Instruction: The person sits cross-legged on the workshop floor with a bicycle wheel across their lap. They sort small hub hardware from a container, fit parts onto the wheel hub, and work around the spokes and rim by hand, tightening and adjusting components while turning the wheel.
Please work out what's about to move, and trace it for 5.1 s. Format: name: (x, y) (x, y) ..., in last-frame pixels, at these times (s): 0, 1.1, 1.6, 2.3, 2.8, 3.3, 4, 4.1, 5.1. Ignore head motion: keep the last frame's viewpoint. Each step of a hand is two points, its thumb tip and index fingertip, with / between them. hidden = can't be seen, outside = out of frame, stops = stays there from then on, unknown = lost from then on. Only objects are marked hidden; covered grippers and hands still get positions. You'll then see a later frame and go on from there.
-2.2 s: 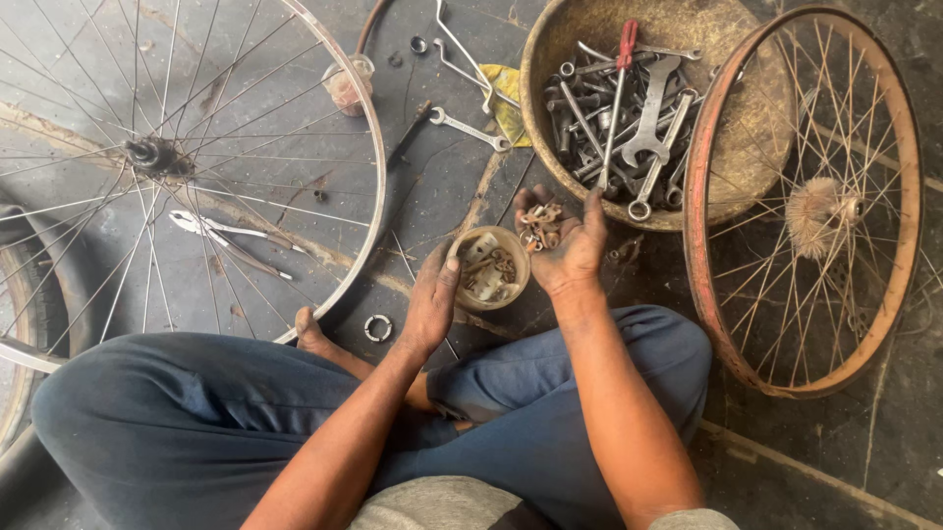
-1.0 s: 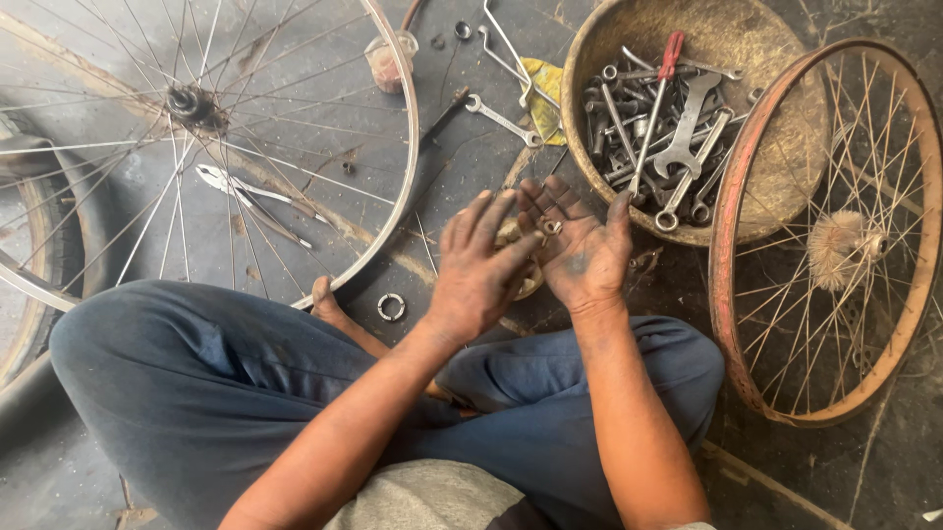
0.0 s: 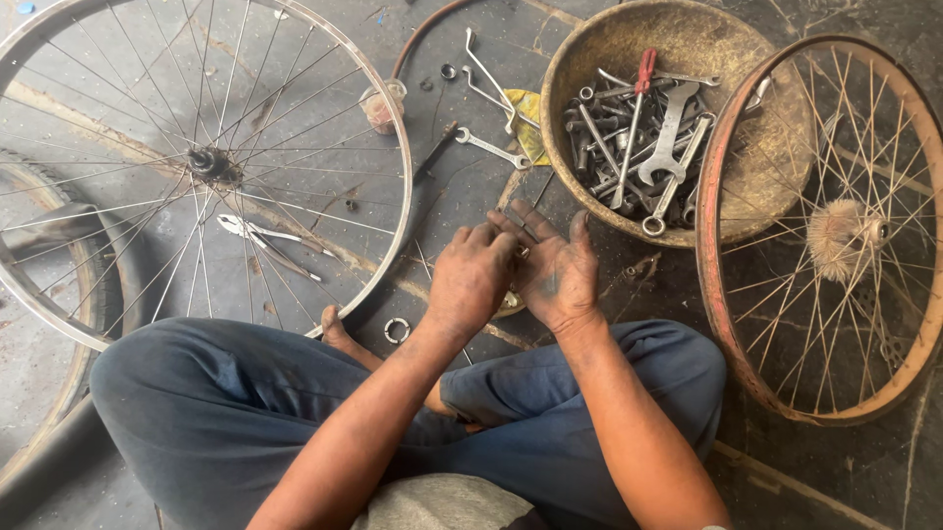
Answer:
small plastic parts jar: (510, 294) (510, 294) (510, 294) (506, 273) (567, 274) (580, 271) stops
left hand: (507, 260)/(508, 248) (501, 245)/(507, 227) (485, 241)/(497, 215) (443, 219)/(467, 222) (454, 223)/(477, 224) (412, 215)/(412, 206) (403, 254)/(377, 250) (394, 255)/(382, 250) (374, 197)/(371, 196)
right hand: (589, 212)/(513, 203) (520, 245)/(511, 217) (541, 221)/(534, 196) (535, 254)/(533, 237) (596, 222)/(605, 198) (496, 253)/(492, 242) (475, 264)/(482, 248) (473, 260)/(480, 252) (475, 253)/(472, 243)

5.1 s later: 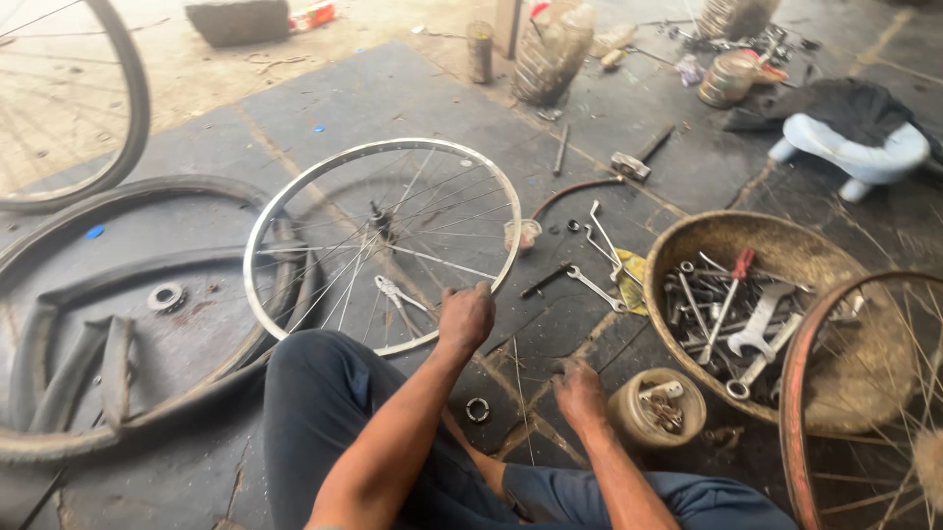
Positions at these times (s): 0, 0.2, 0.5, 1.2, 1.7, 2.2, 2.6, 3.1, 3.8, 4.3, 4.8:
silver spoked bicycle wheel: (383, 240) (383, 235) (385, 219) (433, 280) (422, 273) (420, 262) (378, 241) (382, 276) (393, 275) stops
left hand: (489, 298)/(487, 297) (493, 278)/(492, 279) (490, 227)/(491, 230) (525, 367)/(529, 360) (475, 440)/(479, 424) (407, 370)/(421, 346) (295, 317)/(312, 282) (302, 368)/(315, 340) (455, 347)/(472, 323) (462, 349)/(463, 346) (465, 349)/(465, 347)
right hand: (555, 374)/(555, 364) (557, 375)/(551, 364) (559, 369)/(555, 364) (559, 376)/(557, 368) (558, 375)/(550, 371) (575, 383)/(565, 372) (543, 393)/(538, 382) (516, 359)/(512, 352) (493, 368)/(490, 365) (486, 362)/(483, 360) (485, 361)/(483, 360)

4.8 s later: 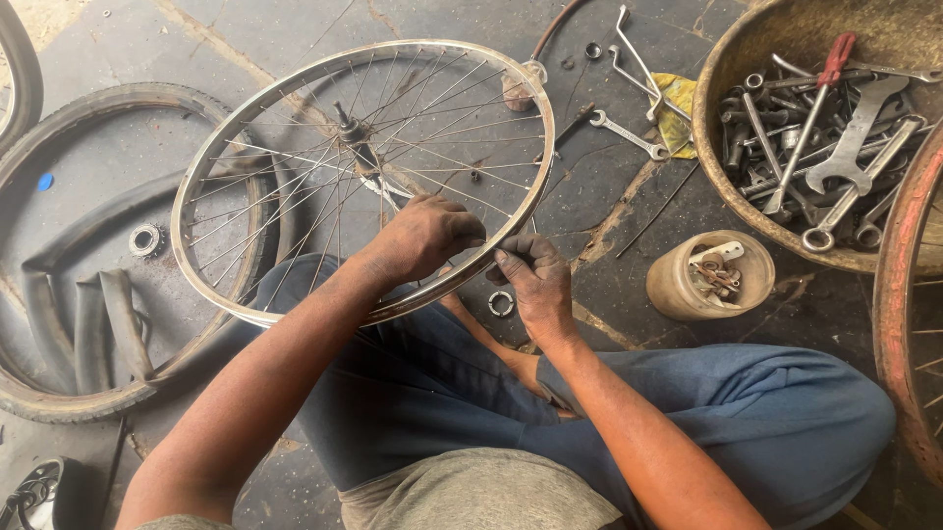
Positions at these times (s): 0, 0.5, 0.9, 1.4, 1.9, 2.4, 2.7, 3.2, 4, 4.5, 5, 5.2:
left hand: (477, 242)/(476, 239) (479, 245)/(480, 239) (486, 242)/(484, 235) (486, 243)/(485, 238) (485, 243)/(485, 237) (484, 244)/(486, 238) (486, 242)/(488, 232) (466, 245)/(492, 213) (481, 251)/(490, 217) stops

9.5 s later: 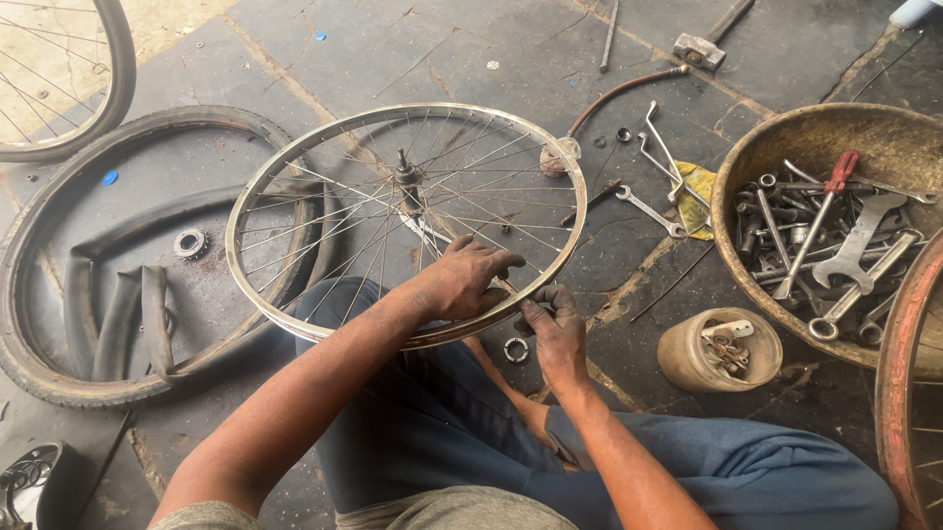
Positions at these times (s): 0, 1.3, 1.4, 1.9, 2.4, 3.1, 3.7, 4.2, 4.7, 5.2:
silver spoked bicycle wheel: (407, 218) (397, 213) (396, 215) (394, 217) (396, 216) (451, 242) (453, 244) (462, 247) stops
ring-shaped metal spoke key: (516, 349) (517, 350) (517, 352) (528, 347) (648, 304) (563, 335) (560, 342) (557, 373) (553, 375) (535, 383)
left hand: (500, 301)/(521, 261) (466, 207)/(425, 161) (461, 205)/(413, 158) (445, 213)/(387, 168) (453, 211)/(450, 179) (518, 276)/(476, 196) (493, 267)/(487, 210) (511, 258)/(513, 207) (520, 257)/(518, 203) (520, 252)/(516, 204)
right hand: (525, 301)/(528, 302) (518, 382)/(525, 360) (524, 374)/(525, 355) (525, 358)/(532, 333) (649, 306)/(656, 283) (559, 352)/(560, 311) (558, 359)/(559, 322) (552, 366)/(544, 360) (548, 370)/(550, 361) (527, 376)/(522, 367)

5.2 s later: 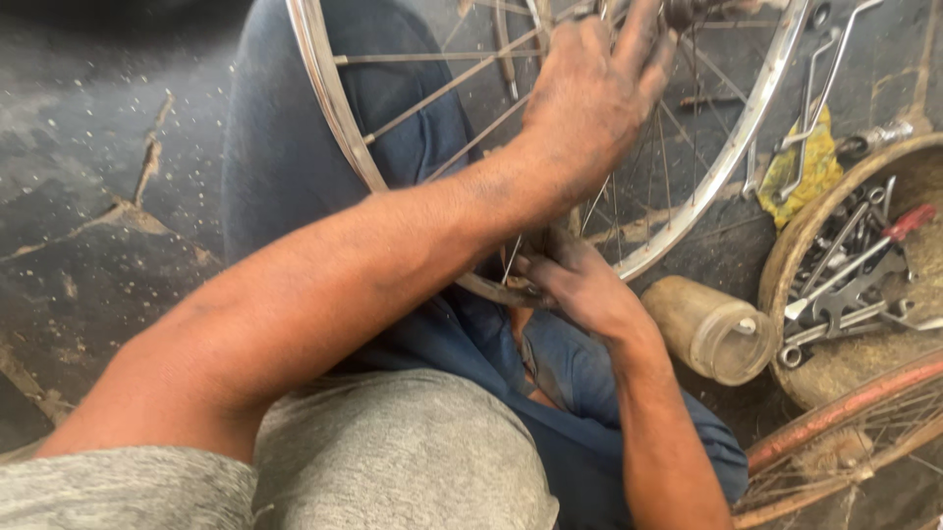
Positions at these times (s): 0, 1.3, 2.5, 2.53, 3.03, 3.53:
silver spoked bicycle wheel: (553, 41) outside outside outside outside outside
ring-shaped metal spoke key: (523, 268) hidden (512, 241) (514, 237) (544, 260) (547, 255)
left hand: (604, 99)/(660, 25) (546, 37)/outside (613, 88)/(690, 43) (614, 92)/(689, 47) (632, 97)/(702, 50) (623, 92)/(691, 44)
right hand: (525, 262)/(514, 239) (467, 185)/(481, 180) (520, 217)/(506, 223) (514, 223)/(507, 229) (555, 257)/(558, 244) (538, 254)/(541, 235)

